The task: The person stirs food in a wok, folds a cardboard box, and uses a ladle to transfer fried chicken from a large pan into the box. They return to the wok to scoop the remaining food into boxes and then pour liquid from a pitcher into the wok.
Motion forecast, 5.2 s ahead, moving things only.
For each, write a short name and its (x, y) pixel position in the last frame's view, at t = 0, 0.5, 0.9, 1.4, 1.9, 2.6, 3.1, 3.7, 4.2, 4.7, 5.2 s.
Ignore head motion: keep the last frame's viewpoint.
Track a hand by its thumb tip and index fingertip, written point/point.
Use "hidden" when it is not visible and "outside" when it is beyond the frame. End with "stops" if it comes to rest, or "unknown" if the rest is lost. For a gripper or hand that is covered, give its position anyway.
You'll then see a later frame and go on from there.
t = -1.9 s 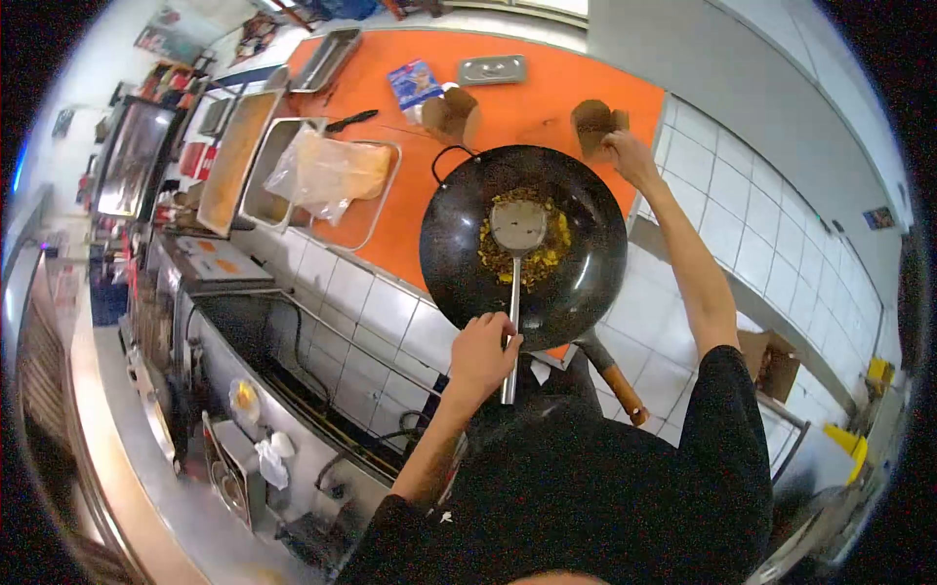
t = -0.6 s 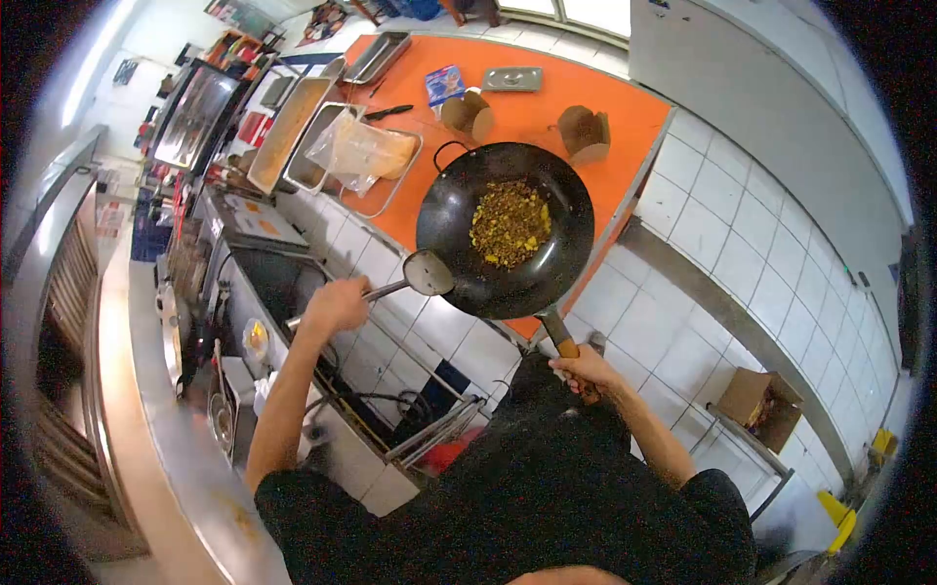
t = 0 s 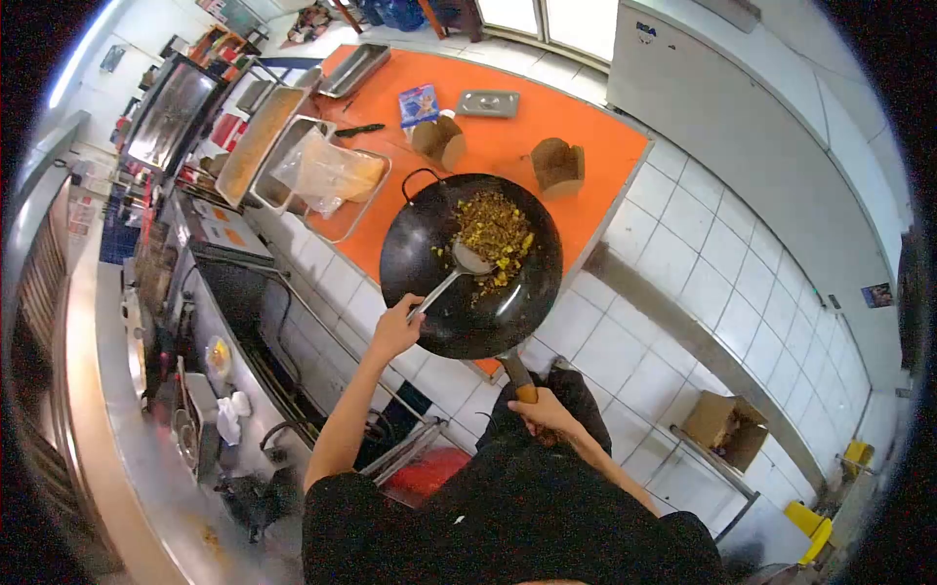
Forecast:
long metal wok spatula: (441, 288) (444, 310) (505, 249) (555, 211) (553, 220) (423, 343) (370, 259) (437, 210) (441, 286) (453, 323) (393, 344)
left hand: (422, 314)/(421, 300) (433, 358)/(426, 342) (508, 309)/(494, 295) (549, 246)/(546, 228) (559, 258)/(544, 244) (403, 370)/(400, 362) (350, 276)/(355, 259) (415, 214)/(428, 207) (424, 302)/(437, 286) (436, 347)/(446, 329) (362, 363)/(368, 349)
right hand: (510, 405)/(523, 411) (589, 164)/(603, 164) (584, 164)/(587, 163) (585, 169)/(584, 168) (584, 169)/(587, 173) (511, 407)/(512, 416) (544, 386)/(556, 385) (561, 369)/(574, 367) (557, 373)/(569, 374) (553, 375)/(565, 373) (576, 301)/(583, 314)

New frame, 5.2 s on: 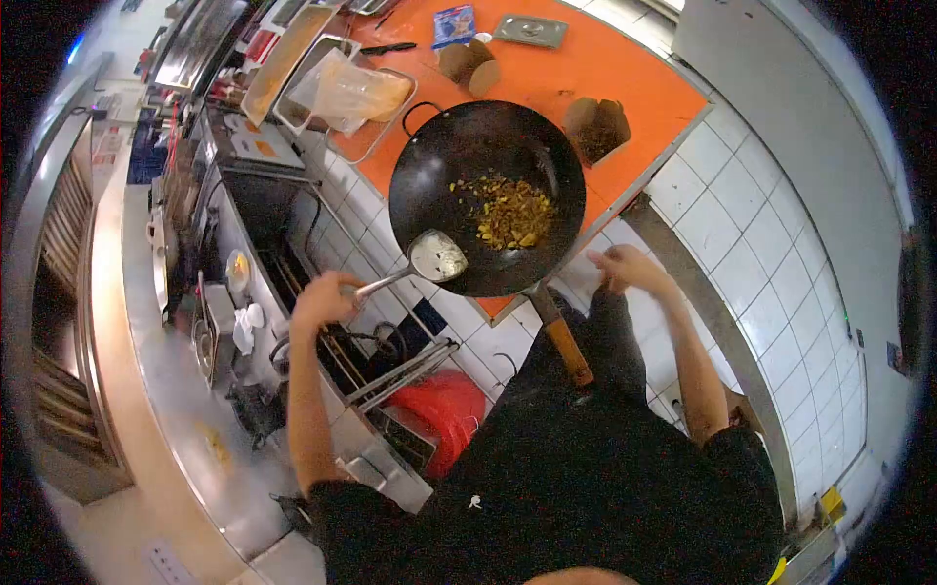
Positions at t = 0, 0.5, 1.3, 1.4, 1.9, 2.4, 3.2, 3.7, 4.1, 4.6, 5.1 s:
long metal wok spatula: (388, 279) (470, 222) (452, 250) (466, 229) (562, 164) (567, 166) (449, 277) (388, 230) (406, 163) (449, 138) (422, 263)
brown cardboard takeout box: (596, 130) (596, 130) (596, 130) (595, 129) (599, 126) (607, 127) (626, 137) (620, 129) stops
left hand: (354, 297)/(363, 282) (438, 248)/(442, 237) (431, 298)/(430, 283) (446, 279)/(444, 263) (554, 190)/(550, 170) (557, 208)/(551, 186) (454, 322)/(442, 312) (370, 243)/(367, 235) (388, 174)/(393, 162) (431, 144)/(445, 135) (401, 281)/(406, 266)
right hand: (586, 265)/(595, 278) (543, 341)/(553, 346) (626, 129)/(636, 123) (621, 122)/(628, 120) (631, 126)/(631, 129) (638, 157)/(648, 126) (635, 151)/(648, 126) (569, 338)/(572, 335) (560, 331)/(573, 334) (595, 305)/(611, 305) (578, 323)/(591, 318)

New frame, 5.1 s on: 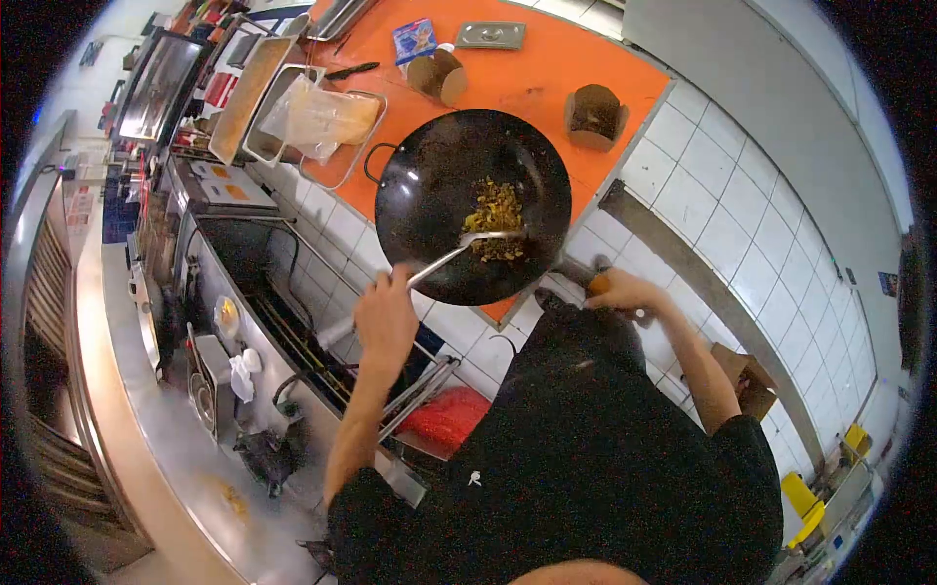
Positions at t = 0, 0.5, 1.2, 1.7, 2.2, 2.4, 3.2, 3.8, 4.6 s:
long metal wok spatula: (427, 272) (465, 324) (417, 322) (461, 257) (472, 265) (485, 257) (564, 145) (476, 202) (378, 159)
left hand: (409, 294)/(411, 278) (467, 373)/(460, 371) (396, 365)/(400, 370) (443, 278)/(444, 273) (467, 309)/(465, 299) (481, 309)/(477, 294) (554, 167)/(550, 144) (479, 258)/(465, 240) (365, 172)/(370, 161)
right hand: (589, 309)/(599, 302) (578, 317)/(593, 314) (573, 323)/(589, 321) (574, 320)/(582, 315) (593, 274)/(596, 270) (630, 129)/(642, 140) (631, 113)/(633, 119) (621, 252)/(620, 243) (612, 265)/(614, 255)

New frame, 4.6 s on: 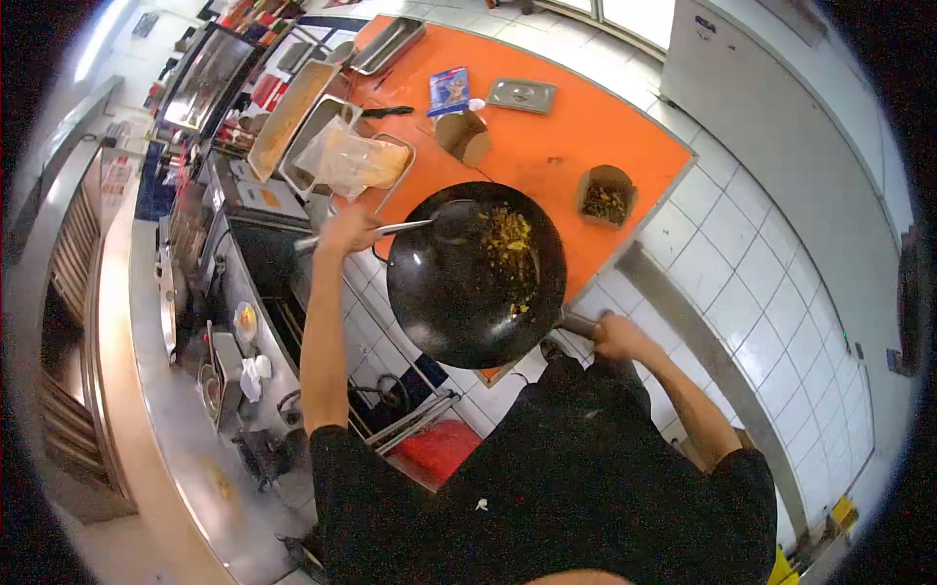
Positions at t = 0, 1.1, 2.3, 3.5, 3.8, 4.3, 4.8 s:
long metal wok spatula: (392, 228) (446, 376) (406, 360) (474, 325) (527, 254) (558, 249) (504, 289)
left hand: (379, 240)/(385, 228) (438, 395)/(439, 372) (388, 376)/(389, 381) (461, 369)/(471, 367) (509, 303)/(513, 303) (541, 282)/(535, 268) (502, 329)/(499, 321)
right hand: (596, 348)/(602, 337) (579, 364)/(592, 353) (580, 363)/(593, 351) (628, 236)/(640, 239) (630, 202)/(642, 208) (628, 210)/(632, 205) (611, 268)/(624, 269)

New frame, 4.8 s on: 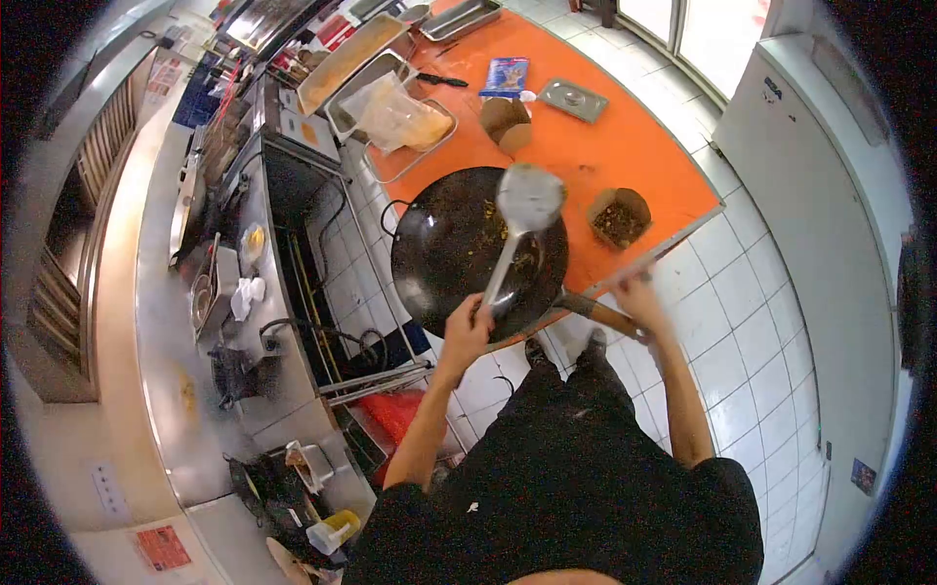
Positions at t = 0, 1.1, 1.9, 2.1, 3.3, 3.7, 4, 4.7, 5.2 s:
black wok with wooden handle: (479, 254) (478, 255) (478, 253) (474, 255) (662, 133) (649, 129) (645, 128) (665, 137) (650, 136)
long metal wok spatula: (501, 271) (452, 221) (418, 322) (448, 283) (606, 228) (600, 246) (586, 249) (605, 218) (581, 239)
left hand: (488, 307)/(488, 299) (435, 225)/(442, 215) (399, 344)/(405, 320) (435, 312)/(436, 287) (582, 278)/(589, 240) (568, 295)/(578, 259) (556, 297)/(566, 261) (577, 265)/(586, 231) (542, 295)/(551, 258)
right hand: (608, 282)/(622, 288) (588, 343)/(597, 344) (546, 373)/(560, 366) (529, 381)/(542, 382) (668, 308)/(675, 313) (677, 300)/(681, 297) (669, 295)/(677, 292) (674, 302)/(683, 306) (674, 301)/(685, 303)

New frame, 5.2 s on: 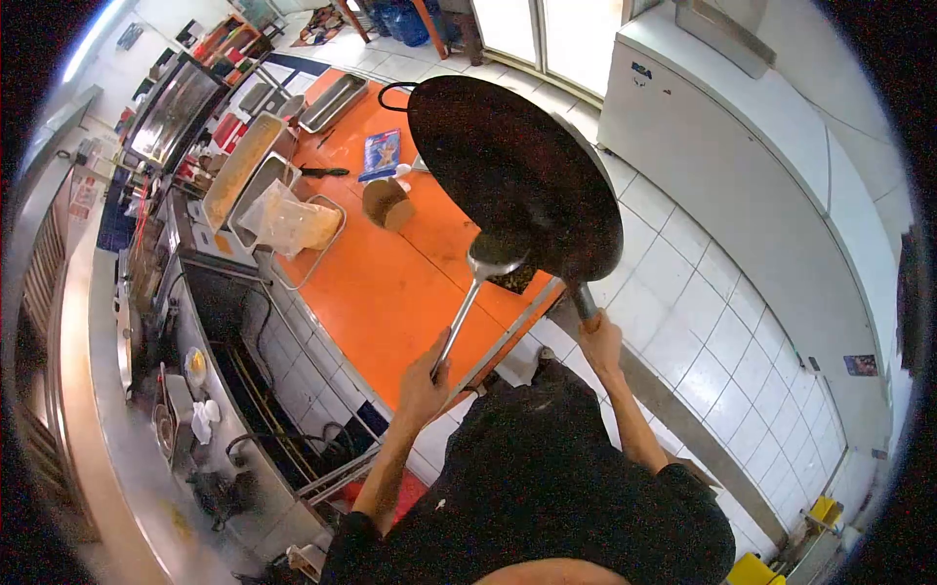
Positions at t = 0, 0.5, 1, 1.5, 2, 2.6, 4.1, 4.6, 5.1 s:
black wok with wooden handle: (515, 177) (510, 181) (518, 170) (512, 173) (502, 183) (525, 184) (533, 208) (442, 249) (306, 342)
long metal wok spatula: (467, 304) (497, 277) (514, 250) (492, 292) (504, 302) (462, 256) (512, 241) (453, 357) (352, 503)
left hand: (447, 364)/(444, 330) (494, 334)/(484, 300) (503, 310)/(495, 280) (458, 338)/(460, 314) (470, 347)/(474, 322) (470, 310)/(456, 286) (528, 302)/(521, 262) (469, 388)/(452, 358) (381, 541)/(363, 523)
right hand: (582, 322)/(593, 320) (585, 325)/(594, 321) (581, 324)/(591, 321) (580, 320)/(590, 318) (586, 321)/(596, 317) (594, 334)/(603, 328) (526, 389)/(535, 396) (494, 429)/(506, 430) (425, 459)/(439, 460)

